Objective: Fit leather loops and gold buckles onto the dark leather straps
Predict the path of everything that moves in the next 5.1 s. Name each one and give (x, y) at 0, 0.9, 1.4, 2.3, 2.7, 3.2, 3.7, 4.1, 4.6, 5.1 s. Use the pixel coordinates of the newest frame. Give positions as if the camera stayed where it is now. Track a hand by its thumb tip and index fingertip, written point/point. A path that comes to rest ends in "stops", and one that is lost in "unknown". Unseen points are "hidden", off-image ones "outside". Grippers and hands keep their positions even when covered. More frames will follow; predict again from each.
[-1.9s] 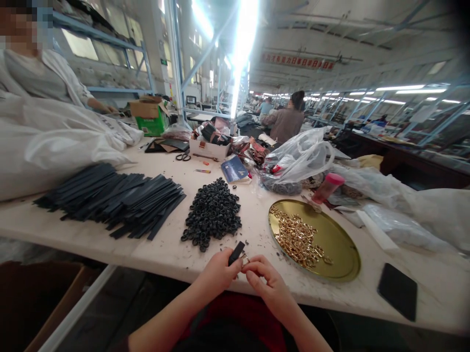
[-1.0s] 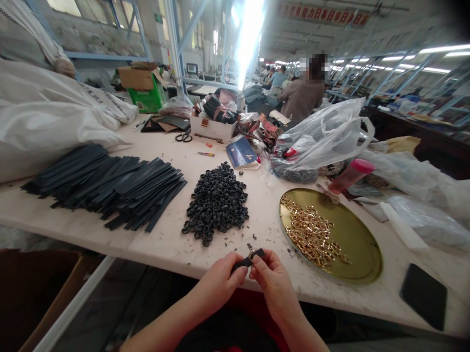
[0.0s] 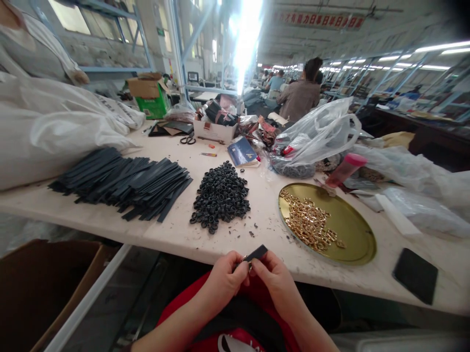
dark leather strap: (253, 255) (248, 237) (237, 215) (245, 242) (240, 244) (243, 237) (248, 238) (246, 232) stops
gold buckle: (249, 265) (242, 244) (243, 244) (246, 244) (250, 245) (259, 240) (263, 242) (260, 235) (259, 237) (258, 238)
small dark leather loop: hidden hidden (247, 204) (250, 242) (251, 249) (249, 243) (251, 246) (249, 240) stops
left hand: (251, 261)/(247, 271) (248, 249)/(241, 251) (236, 223)/(237, 228) (245, 247)/(249, 241) (246, 247)/(241, 243) (246, 246)/(247, 244) (249, 245)/(251, 241) (247, 239)/(242, 250) stops
right hand: (252, 258)/(251, 262) (248, 244)/(249, 251) (248, 205)/(247, 207) (257, 236)/(251, 239) (251, 244)/(248, 251) (251, 239)/(250, 239) (253, 240)/(251, 245) (253, 236)/(250, 239) (251, 240)/(248, 245) (251, 238)/(247, 234)

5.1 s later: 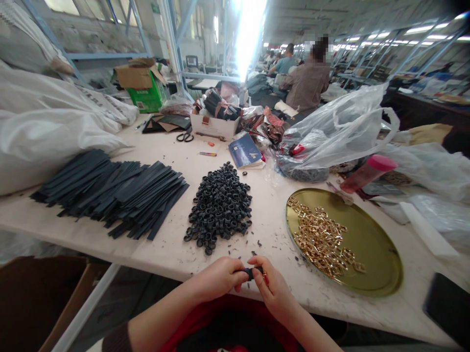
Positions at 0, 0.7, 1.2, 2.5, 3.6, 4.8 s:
dark leather strap: (246, 274) (254, 267) (243, 265) (248, 261) stops
dark leather strap: hidden hidden hidden (232, 276) (210, 258) (221, 307)
gold buckle: (262, 273) hidden hidden (267, 253) stops
small dark leather loop: (250, 274) (259, 266) (264, 255) stops
small dark leather loop: hidden hidden hidden (259, 242) (264, 254) (255, 260)
left hand: (248, 275)/(242, 290) (254, 269)/(248, 278) (175, 211)/(172, 209) (238, 246)/(232, 249) (236, 248)/(239, 247) (245, 281)/(255, 271)
right hand: (254, 271)/(249, 264) (260, 263)/(255, 262) (265, 245)/(266, 243) (258, 233)/(258, 240) (267, 251)/(268, 251) (258, 258)/(257, 258)

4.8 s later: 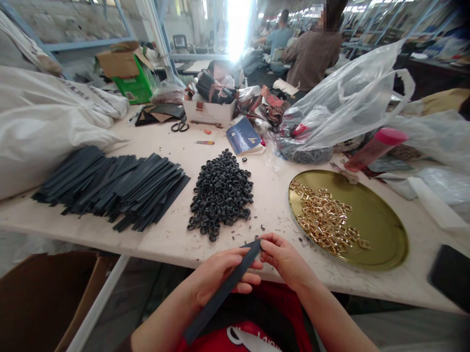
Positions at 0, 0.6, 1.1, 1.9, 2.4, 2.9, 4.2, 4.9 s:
dark leather strap: (226, 288) (246, 257) (242, 226) (255, 226) (248, 229) (244, 238) (252, 256) (245, 231)
gold buckle: hidden hidden hidden (288, 209) (256, 243) (257, 234) (246, 253) hidden
left hand: (248, 263)/(258, 253) (249, 265)/(258, 267) (242, 232)/(243, 242) (257, 235)/(252, 244) (252, 237)/(251, 244) (242, 242)/(242, 253) (246, 258)/(245, 273) (242, 235)/(243, 240)
right hand: (260, 241)/(260, 241) (255, 250)/(255, 248) (279, 217)/(277, 217) (290, 210)/(286, 216) (259, 250)/(259, 250) (261, 232)/(259, 233) (251, 258)/(255, 263) (252, 201)/(251, 201)

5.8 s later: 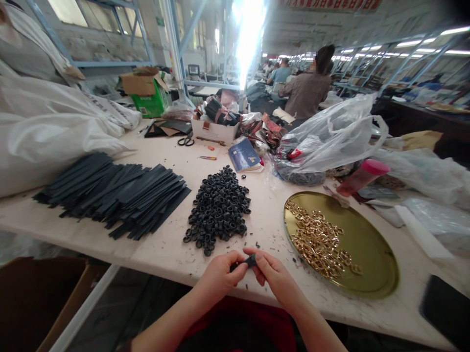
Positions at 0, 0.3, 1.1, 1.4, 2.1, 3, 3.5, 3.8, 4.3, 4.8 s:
dark leather strap: (245, 262) (246, 264) (243, 253) (245, 252) (241, 262) (247, 279) (246, 278) (247, 258) (233, 256) (233, 256)
gold buckle: hidden hidden (243, 253) (244, 249) (261, 255) (260, 273) (263, 274) (262, 261) (259, 251) (257, 242)
small dark leather loop: (251, 261) (256, 262) (249, 253) (250, 253) (250, 261) hidden hidden hidden (252, 247) (252, 245)
left hand: (246, 265)/(247, 274) (245, 268)/(246, 277) (246, 256)/(250, 252) (243, 252)/(242, 247) (246, 269)/(249, 267) (248, 285)/(255, 274) (246, 283)/(243, 297) (250, 263)/(249, 274) (184, 207)/(180, 203) (197, 216)/(198, 220)
right hand: (255, 255)/(244, 253) (258, 252)/(249, 257) (251, 250)/(249, 253) (260, 243)/(250, 253) (254, 253)/(258, 262) (251, 271)/(251, 276) (253, 271)/(249, 271) (254, 253)/(249, 253) (256, 242)/(255, 240) (257, 218)/(254, 212)

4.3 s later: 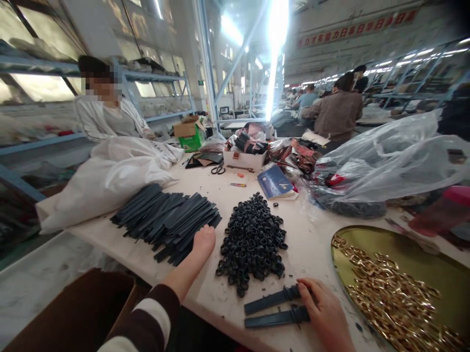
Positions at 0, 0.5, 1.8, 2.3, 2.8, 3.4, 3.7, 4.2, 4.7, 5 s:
dark leather strap: (272, 300) (290, 297) stops
dark leather strap: hidden (218, 279) (286, 286) (289, 297) (301, 291) (290, 281) (289, 274) (289, 291) (292, 302) (290, 301)
gold buckle: (306, 300) (301, 287) stops
gold buckle: hidden hidden hidden hidden hidden hidden (301, 284) (298, 299) (288, 303) (289, 305)
small dark leather loop: hidden hidden (305, 285) (298, 295) hidden hidden hidden hidden hidden hidden
left hand: (218, 234)/(215, 229) (232, 246)/(232, 250) (284, 299)/(293, 285) (285, 301)/(285, 316) (300, 298)/(300, 293) (291, 286)/(290, 299) (297, 284)/(291, 291) (292, 300)/(293, 314) (293, 313)/(291, 322) (295, 309)/(288, 317)
right hand: (300, 286)/(297, 283) (298, 254)/(294, 246) (309, 283)/(305, 285) (306, 295)/(301, 290) (299, 292)/(299, 272) (334, 240)/(335, 240) (304, 284)/(299, 291) (302, 301)/(300, 292) (293, 308)/(294, 309) (298, 302)/(294, 310)

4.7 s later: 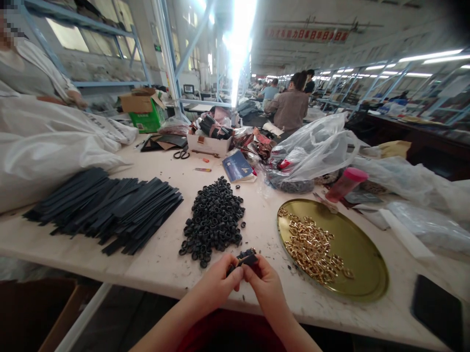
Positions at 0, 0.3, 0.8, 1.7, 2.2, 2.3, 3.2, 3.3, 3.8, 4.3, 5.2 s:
dark leather strap: (244, 261) (242, 261) (245, 263) (249, 263) (248, 267) (248, 265) (236, 246) (241, 255) (238, 267) (238, 270) (240, 273)
gold buckle: (241, 262) (242, 264) (241, 264) (240, 265) (241, 268) (240, 266) hidden hidden hidden (245, 266) (256, 266)
small dark leather loop: hidden hidden hidden hidden hidden hidden (246, 244) (247, 252) (242, 265) (245, 275) (246, 273)
left hand: (244, 269)/(242, 276) (245, 265)/(240, 274) (248, 268)/(243, 274) (245, 268)/(243, 277) (247, 275)/(238, 278) (248, 273)/(238, 276) (240, 247)/(240, 258) (244, 253)/(244, 266) (242, 272)/(245, 263) (245, 273)/(241, 262) (250, 277)/(249, 271)
right hand: (244, 264)/(245, 266) (248, 260)/(245, 267) (252, 257)/(249, 266) (247, 265)/(248, 265) (243, 270)/(248, 270) (241, 270)/(247, 269) (248, 241)/(248, 249) (248, 247)/(251, 252) (249, 258)/(247, 261) (246, 269)/(245, 274) (246, 266)/(249, 268)

